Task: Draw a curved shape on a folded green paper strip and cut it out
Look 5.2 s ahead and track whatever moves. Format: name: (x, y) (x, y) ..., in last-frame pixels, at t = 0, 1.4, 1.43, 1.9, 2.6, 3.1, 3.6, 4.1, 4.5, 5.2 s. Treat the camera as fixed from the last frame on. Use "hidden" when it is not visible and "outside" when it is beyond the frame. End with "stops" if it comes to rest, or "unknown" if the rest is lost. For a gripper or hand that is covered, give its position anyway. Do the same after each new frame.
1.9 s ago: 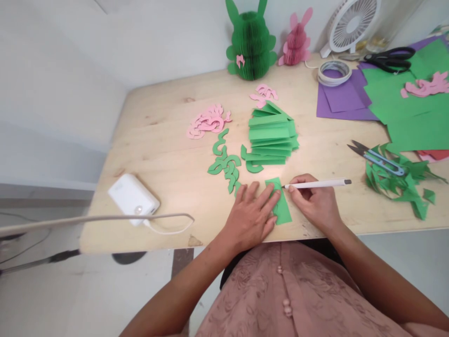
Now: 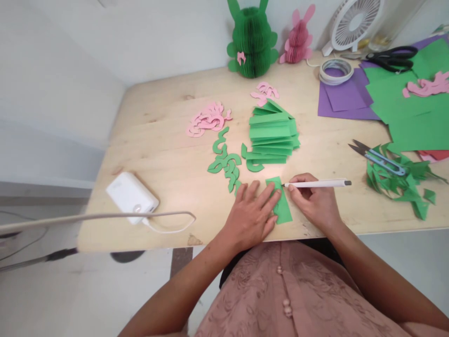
white pen: (317, 183) (318, 183) (318, 183) (319, 183) (318, 184) (317, 185) (317, 185) (319, 183) (316, 182) (323, 192)

